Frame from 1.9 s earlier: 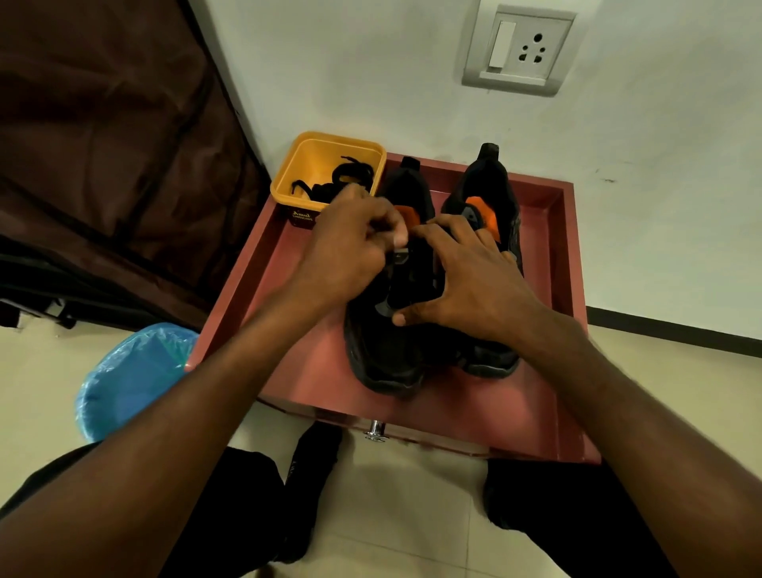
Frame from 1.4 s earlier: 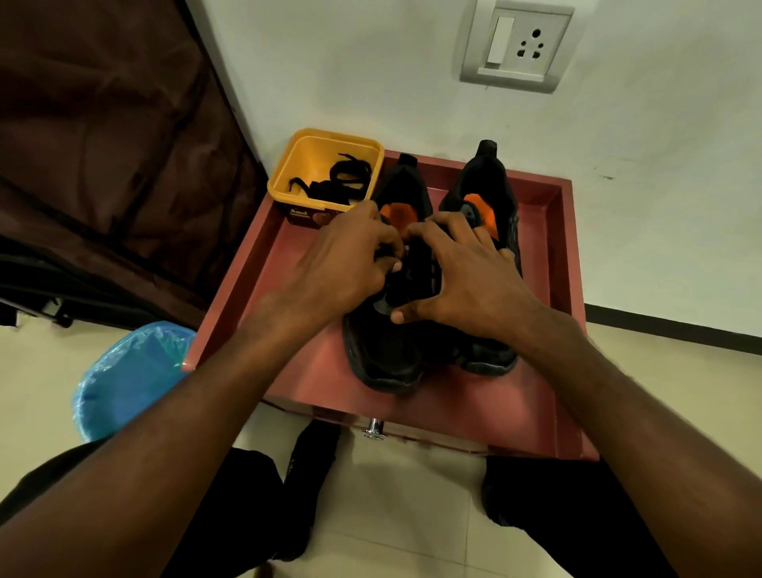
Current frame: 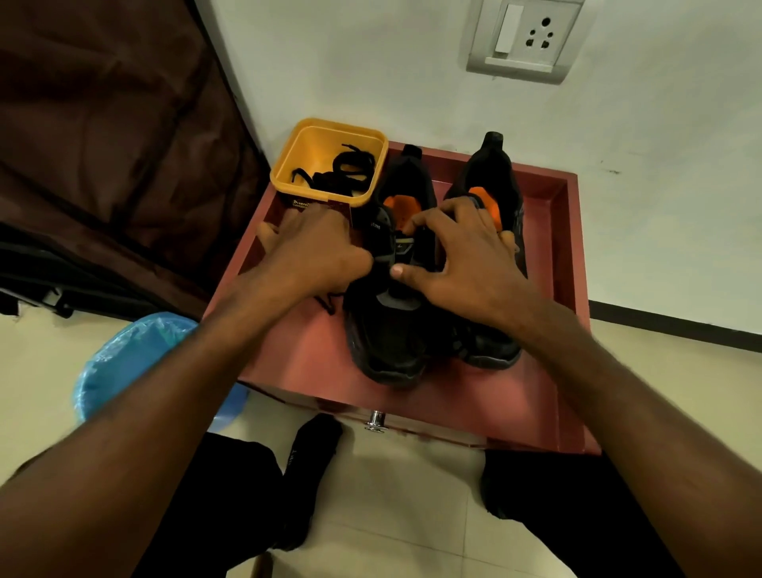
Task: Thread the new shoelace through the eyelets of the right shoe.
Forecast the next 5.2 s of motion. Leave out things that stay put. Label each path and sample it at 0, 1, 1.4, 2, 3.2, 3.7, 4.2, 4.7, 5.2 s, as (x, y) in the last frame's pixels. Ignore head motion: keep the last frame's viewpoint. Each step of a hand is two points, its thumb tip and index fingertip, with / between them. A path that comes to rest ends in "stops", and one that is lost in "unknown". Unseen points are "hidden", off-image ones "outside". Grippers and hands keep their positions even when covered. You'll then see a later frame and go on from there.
thin black shoelace: (345, 284) (405, 236) (400, 236) (414, 255) (462, 207) (413, 258) (460, 225) (424, 263) (413, 262)
left hand: (352, 259)/(340, 260) (400, 308)/(402, 222) (400, 304)/(401, 215) (402, 301)/(405, 215) (405, 303)/(407, 216) (401, 303)/(406, 231) (404, 304)/(403, 249) (412, 265)/(416, 258) (406, 263)/(406, 265)
right hand: (392, 273)/(407, 223) (406, 238)/(413, 231) (411, 224)/(404, 229) (411, 259)/(409, 240) (489, 172)/(473, 176) (409, 263)/(407, 246) (475, 196)/(464, 201) (434, 260)/(475, 299) (402, 326)/(420, 224)

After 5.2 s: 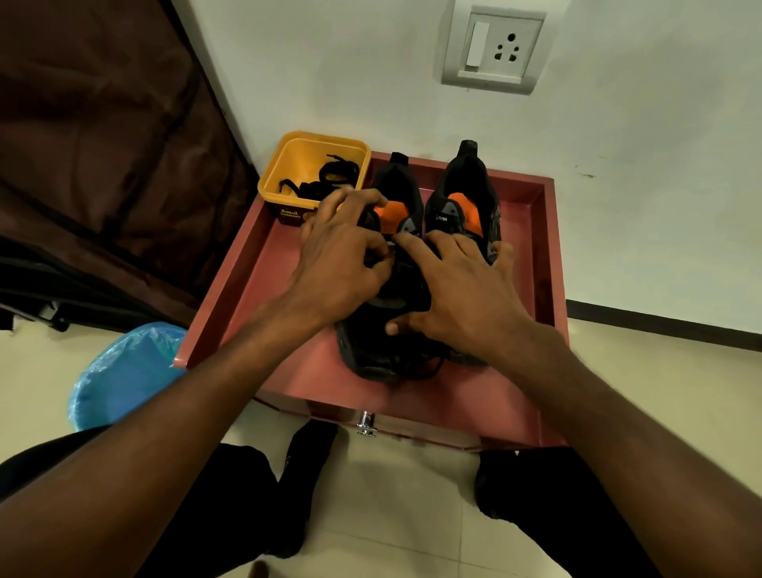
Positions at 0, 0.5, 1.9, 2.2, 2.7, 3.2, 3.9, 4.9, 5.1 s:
thin black shoelace: (394, 265) (379, 253) (340, 188) (373, 259) (378, 251) (352, 241) (318, 286) (387, 252) (386, 254)
left hand: (387, 266)/(387, 268) (393, 252)/(378, 258) (331, 146)/(336, 152) (376, 262)/(374, 249) (379, 250)/(384, 230) (371, 205)/(365, 210) (313, 247)/(307, 249) (367, 317)/(381, 198) (368, 314)/(378, 198)
right hand: (384, 326)/(399, 229) (361, 307)/(386, 230) (370, 302)/(393, 226) (370, 302)/(392, 229) (370, 300)/(392, 226) (370, 303)/(394, 225) (372, 297)/(391, 235) (387, 261)/(387, 245) (388, 255)/(386, 253)

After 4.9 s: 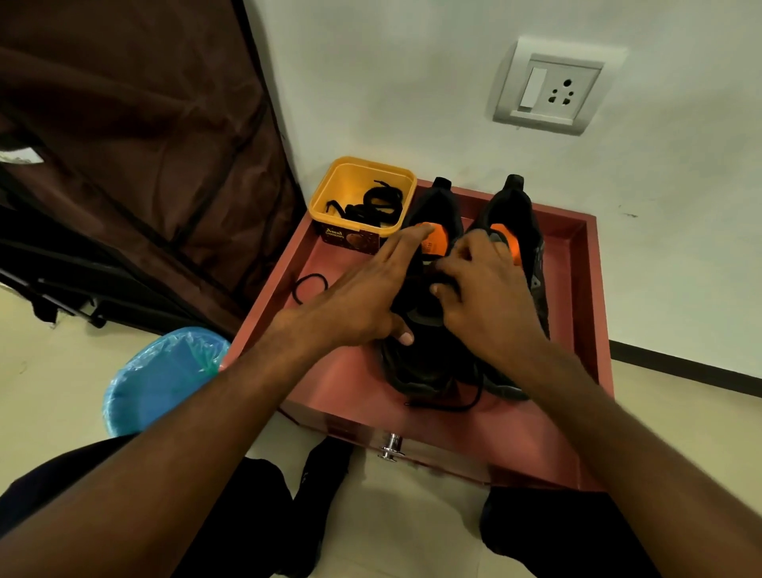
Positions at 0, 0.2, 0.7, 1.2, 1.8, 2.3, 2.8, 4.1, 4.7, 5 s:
thin black shoelace: (433, 278) (432, 280) (432, 278) (453, 276) (441, 288) (439, 272) (446, 274) (469, 257) (444, 274) (478, 270)
left hand: (408, 340)/(432, 226) (409, 337)/(429, 225) (422, 335)/(430, 244) (446, 344)/(438, 238) (442, 345)/(445, 248) (442, 344)/(443, 240) (441, 343)/(439, 258) (441, 343)/(434, 263) (440, 339)/(430, 265) (445, 311)/(435, 270)
right hand: (433, 286)/(433, 270) (434, 281)/(431, 279) (424, 289)/(428, 266) (458, 252)/(448, 266) (438, 284)/(438, 285) (434, 273)/(434, 249) (449, 274)/(440, 280) (476, 225)/(461, 239) (452, 280)/(435, 277) (482, 260)/(465, 265)

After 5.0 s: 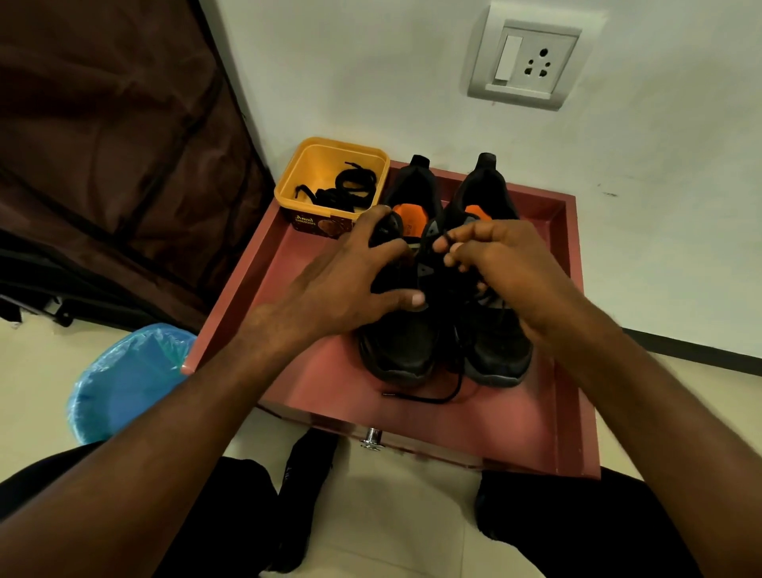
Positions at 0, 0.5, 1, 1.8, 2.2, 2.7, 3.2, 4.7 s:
thin black shoelace: (450, 256) (461, 306) (398, 277) (400, 264) (371, 202) (406, 279) (403, 278) (344, 290)
left hand: (418, 299)/(408, 256) (413, 286)/(410, 283) (396, 266)/(397, 271) (414, 270)/(404, 253) (351, 160)/(370, 175) (402, 277)/(402, 276) (406, 286)/(406, 275) (345, 281)/(355, 250)
right hand: (454, 245)/(436, 251) (465, 297)/(495, 290) (402, 339)/(413, 242) (389, 334)/(413, 241) (390, 333)/(413, 245) (389, 332)/(410, 242) (390, 332)/(410, 244) (419, 279)/(418, 250)

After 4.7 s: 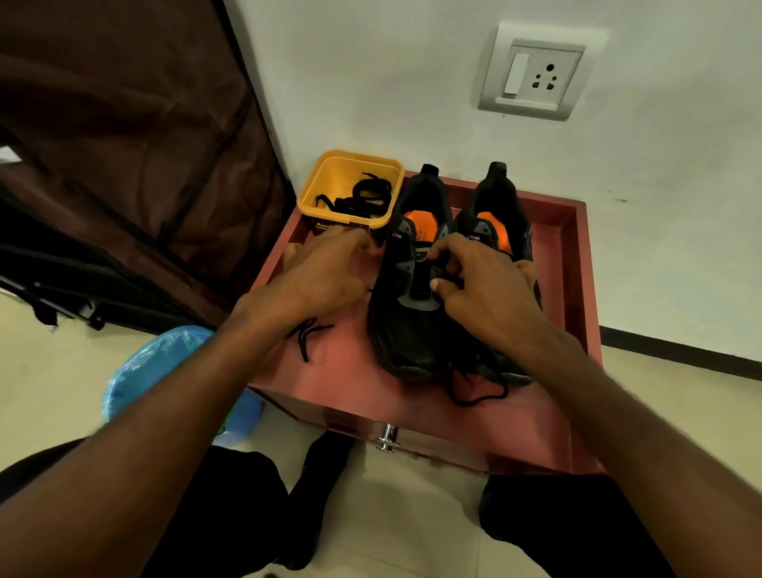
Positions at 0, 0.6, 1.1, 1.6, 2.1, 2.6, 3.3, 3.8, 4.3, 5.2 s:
thin black shoelace: (363, 292) (448, 294) (443, 292) (479, 241) (486, 241) (451, 289) (456, 263) (504, 250) (470, 277) (572, 188)
left hand: (364, 283)/(373, 254) (414, 350)/(421, 260) (419, 345)/(424, 258) (419, 346)/(424, 258) (418, 344)/(424, 258) (418, 343)/(424, 258) (418, 344)/(425, 257) (417, 345)/(422, 264) (418, 347)/(423, 264) (460, 251)/(470, 270)
right hand: (435, 281)/(434, 254) (459, 280)/(446, 287) (436, 301)/(441, 281) (494, 210)/(481, 213) (486, 225)/(477, 217) (436, 305)/(441, 269) (449, 266)/(456, 266) (503, 217)/(497, 217) (470, 259)/(476, 252) (570, 174)/(564, 170)

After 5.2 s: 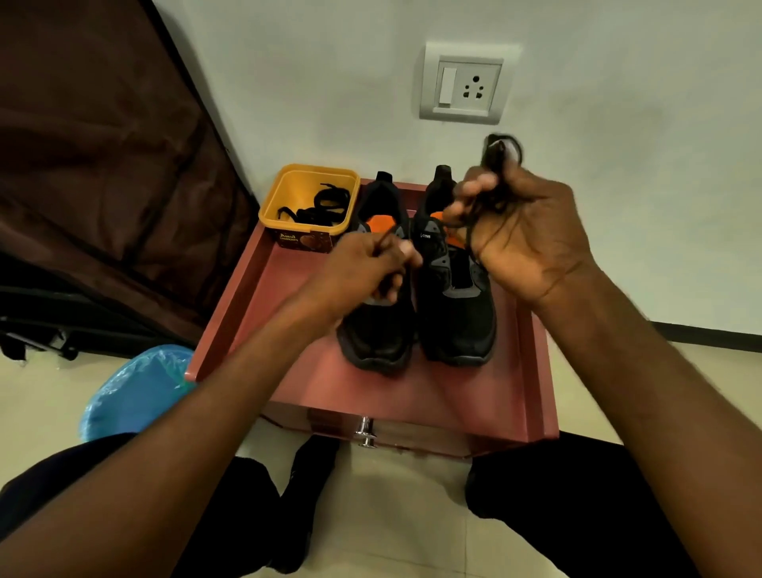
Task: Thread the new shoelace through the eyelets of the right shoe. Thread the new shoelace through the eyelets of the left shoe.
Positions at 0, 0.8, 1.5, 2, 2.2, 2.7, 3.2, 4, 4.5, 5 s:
thin black shoelace: (491, 185) (378, 268) (365, 268) (312, 245) (310, 241) (299, 273) (136, 367) (191, 415) stops
left hand: (405, 249)/(416, 265) (369, 210)/(403, 214) (373, 248)/(379, 242) (317, 222)/(324, 221) (299, 220)/(310, 215) (258, 263)/(277, 261) (62, 376)/(79, 365) (39, 326)/(64, 319) (325, 242)/(332, 225) (386, 281)/(359, 215)
right hand: (488, 173)/(479, 171) (376, 260)/(377, 269) (380, 220)/(360, 236) (330, 227)/(346, 190) (306, 253)/(316, 214) (290, 251)/(289, 244) (75, 355)/(64, 344) (132, 335)/(85, 330) (367, 235)/(349, 224) (381, 239)/(361, 219)

